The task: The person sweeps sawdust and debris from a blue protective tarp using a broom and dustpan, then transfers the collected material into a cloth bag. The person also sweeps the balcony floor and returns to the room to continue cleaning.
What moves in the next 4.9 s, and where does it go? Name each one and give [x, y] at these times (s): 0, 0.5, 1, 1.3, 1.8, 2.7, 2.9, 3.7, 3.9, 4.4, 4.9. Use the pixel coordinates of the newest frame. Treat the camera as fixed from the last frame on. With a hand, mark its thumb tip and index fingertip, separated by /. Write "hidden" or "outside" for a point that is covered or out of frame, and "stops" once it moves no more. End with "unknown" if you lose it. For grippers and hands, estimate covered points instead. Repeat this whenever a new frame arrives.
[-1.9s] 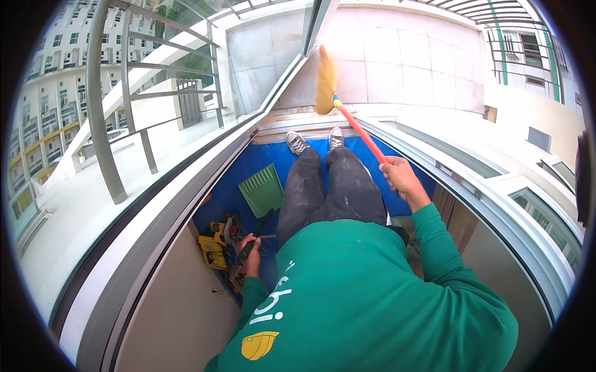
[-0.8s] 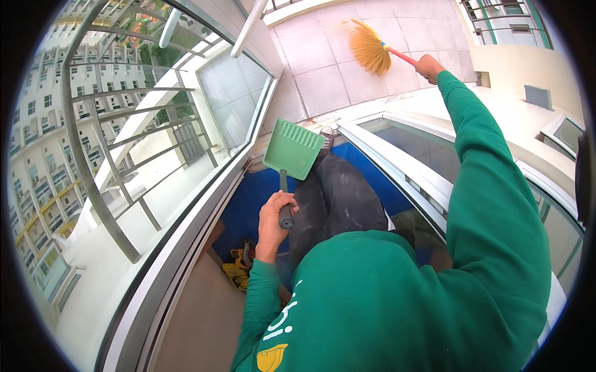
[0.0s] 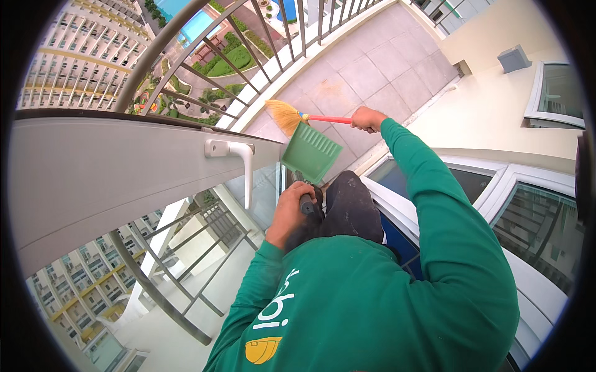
straw broom with red handle: [302, 117] [339, 94] [373, 87] [385, 74] [427, 61] [394, 84] [378, 101] [386, 38] [416, 31] [350, 43] [331, 97]
green dustpan with black handle: [311, 155] [312, 142] [321, 111] [320, 104] [312, 94] [293, 90] [292, 91] [299, 100] [306, 105] [321, 123] [319, 136]
left hand: [313, 202]/[311, 197] [313, 179]/[311, 172] [319, 131]/[316, 125] [312, 111]/[312, 105] [301, 85]/[302, 80] [273, 87]/[278, 84] [277, 88]/[281, 86] [281, 102]/[282, 97] [295, 109]/[292, 105] [326, 128]/[322, 127] [332, 140]/[329, 140]
right hand: [353, 124]/[356, 127] [367, 109]/[370, 112] [392, 116]/[392, 121] [413, 120]/[409, 123] [432, 101]/[433, 103] [413, 142]/[416, 140] [374, 138]/[374, 141] [453, 76]/[448, 78] [452, 59]/[452, 61] [380, 54]/[381, 55] [381, 70]/[378, 72]

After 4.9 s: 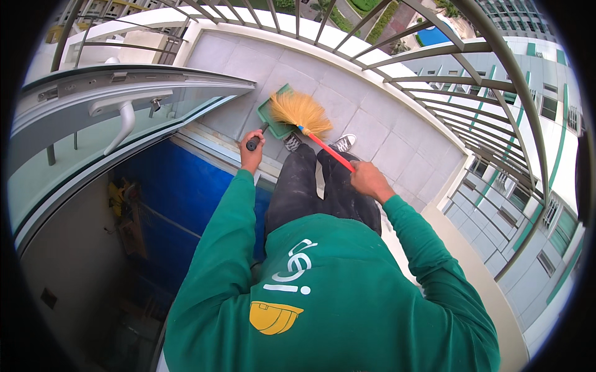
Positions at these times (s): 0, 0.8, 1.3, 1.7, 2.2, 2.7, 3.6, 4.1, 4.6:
straw broom with red handle: [304, 125] [257, 142] [368, 140] [398, 169] [403, 188] [400, 194] [403, 186] [432, 167] [333, 103]
green dustpan with black handle: [276, 117] [253, 137] [257, 132] [271, 131] [271, 131] [271, 131] [271, 131] [271, 131] [256, 131]
left hand: [263, 140]/[261, 137] [237, 162]/[231, 158] [214, 183]/[202, 191] [475, 281]/[500, 231] [485, 319]/[517, 299] [457, 348]/[450, 343] [482, 339]/[472, 328] [267, 179]/[262, 185] [218, 181]/[215, 187]
right hand: [356, 173]/[355, 168] [322, 170]/[319, 163] [393, 214]/[394, 204] [386, 222]/[384, 217] [375, 228]/[372, 223] [372, 219]/[369, 219] [380, 219]/[377, 217] [428, 217]/[426, 214] [349, 134]/[351, 136]

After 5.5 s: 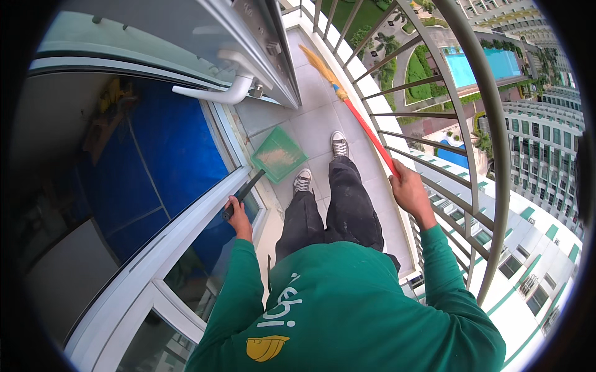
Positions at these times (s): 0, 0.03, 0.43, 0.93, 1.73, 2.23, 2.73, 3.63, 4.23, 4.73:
straw broom with red handle: [339, 90] [336, 82] [242, 45] [293, 59] [278, 166] [221, 136] [259, 177] [296, 174] [284, 206] [261, 138]
green dustpan with black handle: [277, 156] [280, 156] [296, 145] [301, 139] [274, 158] [273, 170] [282, 175] [278, 189] [279, 200] [260, 149]
white-framed glass door: [177, 42] [186, 36] [211, 123] stops
left hand: [230, 198]/[233, 198] [231, 200]/[234, 200] [247, 205]/[253, 205] [246, 192]/[254, 193] [255, 184]/[256, 184] [261, 213]/[265, 213] [263, 221]/[269, 219] [273, 229]/[272, 230] [266, 218]/[265, 220] [235, 174]/[237, 177]
right hand: [393, 182]/[394, 166] [391, 164]/[390, 148] [294, 62]/[288, 58] [323, 83]/[324, 83] [330, 206]/[329, 196] [287, 157]/[279, 146] [319, 161]/[308, 154] [388, 201]/[382, 185] [346, 209]/[343, 202] [372, 192]/[368, 171]

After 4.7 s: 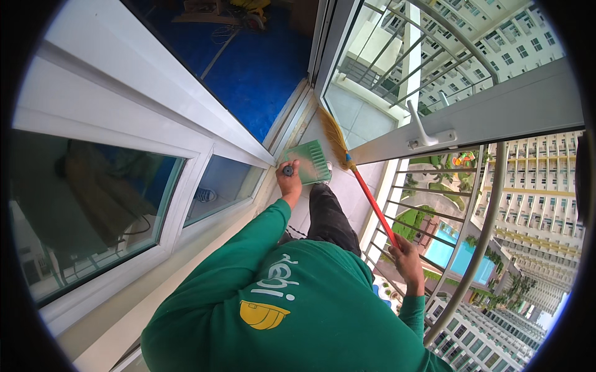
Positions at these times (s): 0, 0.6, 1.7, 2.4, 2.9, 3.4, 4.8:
straw broom with red handle: [349, 161] [314, 85] [268, 35] [244, 32] [301, 21] outside hidden
green dustpan with black handle: [305, 164] [272, 77] [201, 66] [194, 70] [190, 59] [175, 31] [98, 67]
left hand: [296, 159]/[291, 163] [236, 59]/[237, 70] [187, 76]/[189, 80] [175, 88]/[179, 92] [157, 94]/[160, 97] [147, 61]/[152, 65] [89, 86]/[93, 87]
right hand: [392, 249]/[395, 237] [378, 157]/[374, 150] [280, 35]/[282, 37] outside outside outside [102, 69]/[97, 70]

